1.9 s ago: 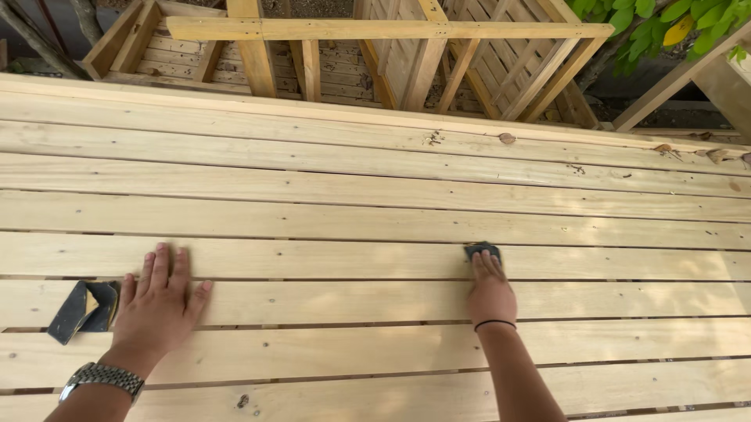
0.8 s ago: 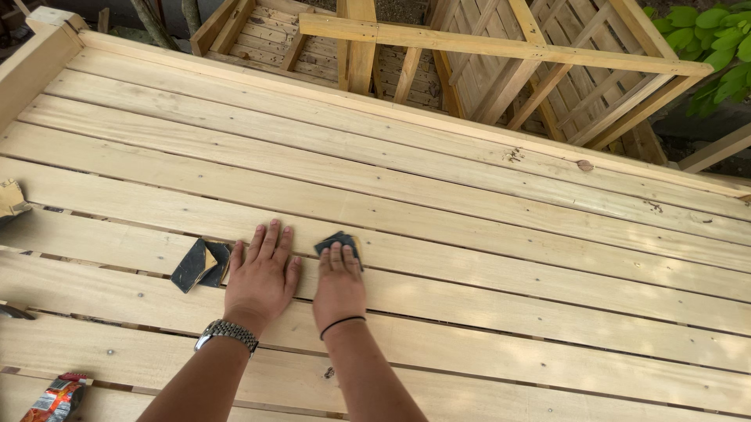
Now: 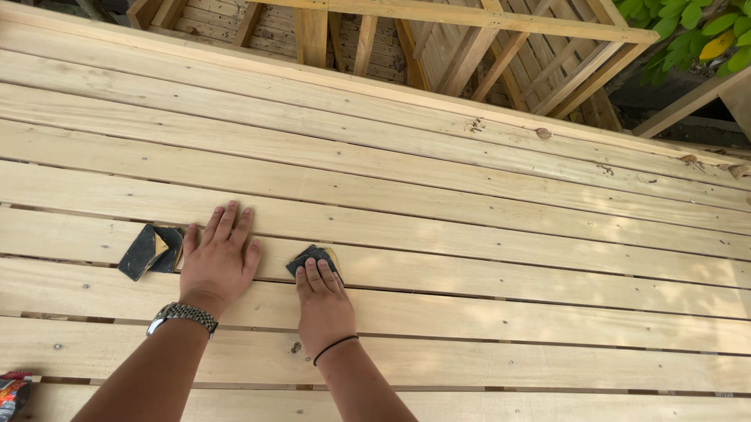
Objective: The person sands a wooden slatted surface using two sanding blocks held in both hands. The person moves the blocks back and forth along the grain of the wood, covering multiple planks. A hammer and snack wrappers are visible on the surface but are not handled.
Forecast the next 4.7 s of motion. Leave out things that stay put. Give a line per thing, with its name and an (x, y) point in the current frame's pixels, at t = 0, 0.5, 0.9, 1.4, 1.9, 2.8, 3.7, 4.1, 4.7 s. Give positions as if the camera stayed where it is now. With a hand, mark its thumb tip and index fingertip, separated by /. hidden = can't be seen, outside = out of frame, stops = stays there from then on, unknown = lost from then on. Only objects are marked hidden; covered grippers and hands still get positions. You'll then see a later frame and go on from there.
dark folded sandpaper pad: (313, 263) (454, 263) (467, 266) (347, 279) (555, 312) (406, 333) (334, 325) (466, 322) (486, 327)
left hand: (256, 241)/(247, 209) (255, 240)/(244, 209) (269, 246)/(245, 205) (294, 251)/(264, 209) (324, 289)/(294, 239) (303, 268)/(293, 233) (212, 353)/(197, 305) (182, 370)/(157, 326) (160, 374)/(138, 339)
right hand: (312, 297)/(306, 270) (444, 290)/(447, 260) (468, 298)/(463, 268) (337, 311)/(335, 284) (539, 325)/(544, 301) (383, 367)/(394, 337) (322, 378)/(335, 336) (426, 336)/(462, 312) (437, 330)/(463, 304)

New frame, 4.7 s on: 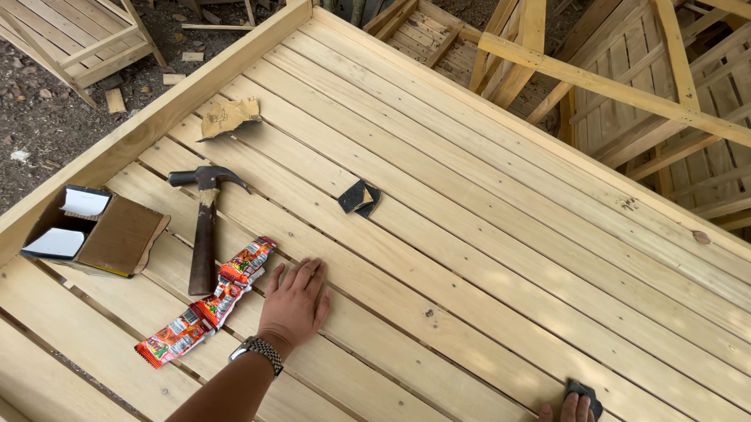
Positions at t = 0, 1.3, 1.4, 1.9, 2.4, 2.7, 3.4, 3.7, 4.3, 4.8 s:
dark folded sandpaper pad: (583, 397) (339, 251) (316, 233) (309, 227) (322, 229) (353, 247) (306, 217) (416, 269) (383, 242) (450, 263)
left hand: (327, 293)/(321, 263) (303, 271)/(281, 236) (303, 269)/(279, 233) (304, 268)/(283, 231) (313, 264)/(290, 230) (318, 265)/(291, 231) (303, 264)/(278, 232) (337, 275)/(325, 243) (332, 280)/(327, 248) (333, 277)/(320, 240)
right hand: (529, 377)/(564, 366) (328, 284)/(325, 254) (318, 272)/(313, 242) (312, 275)/(306, 241) (321, 267)/(323, 237) (332, 287)/(349, 251) (291, 251)/(295, 219) (396, 297)/(416, 271) (399, 243)/(396, 235) (417, 281)/(439, 258)

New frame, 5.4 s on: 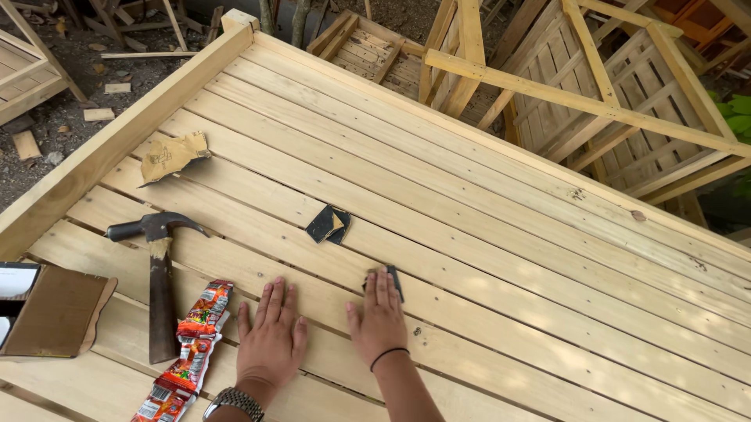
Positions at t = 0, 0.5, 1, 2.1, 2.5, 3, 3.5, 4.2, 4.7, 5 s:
dark folded sandpaper pad: (384, 282) (335, 272) (446, 278) (517, 279) (429, 239) (391, 225) (404, 209) (410, 203) (445, 206) (479, 225)
dark folded sandpaper pad with tan corner: (329, 224) (329, 224) (330, 225) (281, 186) (345, 201) (366, 208) (371, 185) (380, 184) (388, 188) (360, 177)
left hand: (302, 319)/(289, 284) (302, 327)/(295, 294) (354, 269)/(351, 236) (294, 213)/(295, 195) (347, 222)/(343, 199) (368, 230)/(368, 213) (376, 203)/(374, 188) (384, 202)/(386, 190) (396, 207)/(393, 193) (365, 194)/(364, 178)
right hand: (352, 305)/(378, 278) (310, 302)/(337, 275) (418, 286)/(450, 277) (490, 278)/(514, 267) (417, 261)/(433, 238) (379, 252)/(391, 232) (393, 229)/(409, 211) (401, 223)/(411, 208) (439, 222)/(434, 201) (475, 235)/(476, 215)

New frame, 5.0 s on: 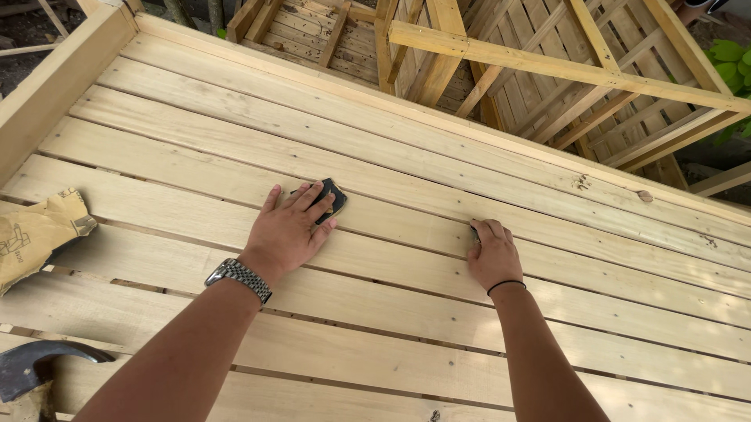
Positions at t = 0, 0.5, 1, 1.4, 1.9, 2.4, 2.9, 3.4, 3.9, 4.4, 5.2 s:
dark folded sandpaper pad: (478, 231) (458, 214) (429, 215) (430, 215) (486, 235) (534, 254) (516, 243) (520, 236) (519, 240) (540, 260) (398, 188)
dark folded sandpaper pad with tan corner: (326, 199) (365, 213) (354, 210) (308, 195) (306, 195) (286, 179) (332, 186) (394, 217) (377, 210) (328, 191) (360, 179)
left hand: (337, 222)/(331, 196) (378, 238)/(369, 207) (366, 236)/(353, 205) (325, 222)/(311, 188) (325, 225)/(313, 194) (293, 201)/(290, 175) (336, 210)/(334, 185) (404, 247)/(402, 217) (391, 241)/(380, 209) (349, 221)/(336, 189) (370, 198)/(368, 170)
right hand: (474, 245)/(472, 219) (466, 219)/(459, 215) (439, 224)/(424, 210) (431, 226)/(417, 210) (481, 254)/(477, 224) (504, 251)/(528, 235) (504, 250)/(512, 231) (516, 235)/(512, 227) (519, 241)/(513, 231) (513, 258)/(532, 250) (368, 192)/(382, 168)

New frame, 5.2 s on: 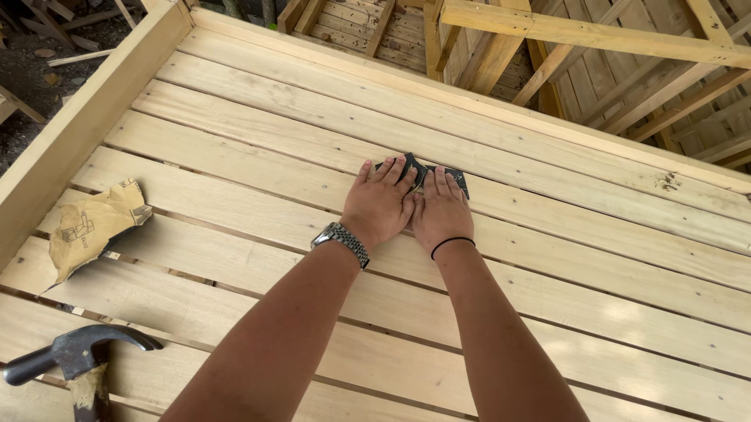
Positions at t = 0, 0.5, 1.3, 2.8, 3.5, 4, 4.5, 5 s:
dark folded sandpaper pad: (447, 182) (486, 184) (446, 216) (482, 268) (516, 272) (544, 283) (443, 268) (420, 304)
dark folded sandpaper pad with tan corner: (405, 171) (356, 140) (405, 202) (306, 183) (278, 204) (177, 191) (344, 245) (374, 290)
left hand: (415, 193)/(414, 162) (371, 160)/(364, 131) (416, 229)/(415, 197) (283, 179)/(285, 147) (287, 223)/(273, 176) (224, 205)/(188, 173) (355, 287)/(345, 246) (388, 336)/(375, 291)
right hand: (413, 186)/(430, 160) (450, 182)/(476, 159) (419, 229)/(435, 202) (454, 290)/(474, 261) (473, 281)/(498, 257) (513, 291)/(537, 269) (420, 295)/(433, 265) (398, 332)/(413, 301)

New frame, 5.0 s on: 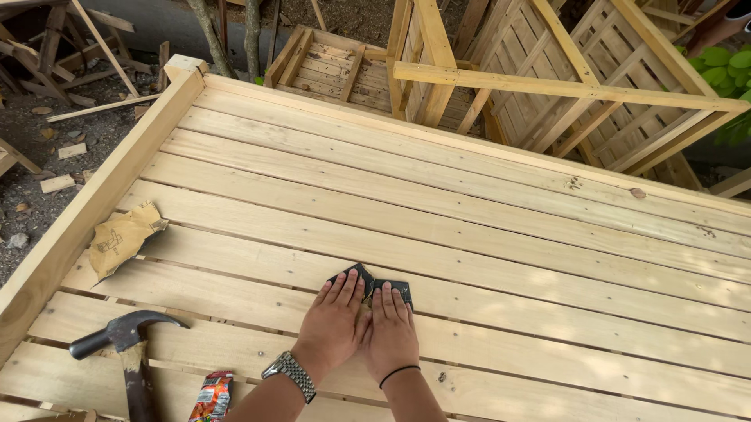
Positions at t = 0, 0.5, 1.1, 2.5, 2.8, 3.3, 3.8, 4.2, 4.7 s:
dark folded sandpaper pad: (392, 293) (468, 294) (480, 290) (385, 273) (484, 296) (509, 303) (550, 341) (481, 342) (440, 320)
dark folded sandpaper pad with tan corner: (354, 280) (324, 262) (285, 258) (358, 268) (324, 262) (278, 259) (286, 271) (357, 317) (353, 301)
left hand: (367, 313)/(355, 282) (338, 290)/(327, 261) (285, 278)/(283, 246) (336, 277)/(350, 266) (308, 285)/(321, 268) (275, 279)/(277, 260) (281, 285)/(284, 274) (349, 335)/(354, 324) (342, 319)/(344, 296)
right hand: (376, 316)/(387, 292) (437, 305)/(460, 285) (483, 311)/(484, 284) (403, 292)/(393, 277) (483, 312)/(486, 297) (504, 316)/(513, 295) (547, 354)/(553, 333) (489, 372)/(488, 338) (441, 333)/(448, 322)

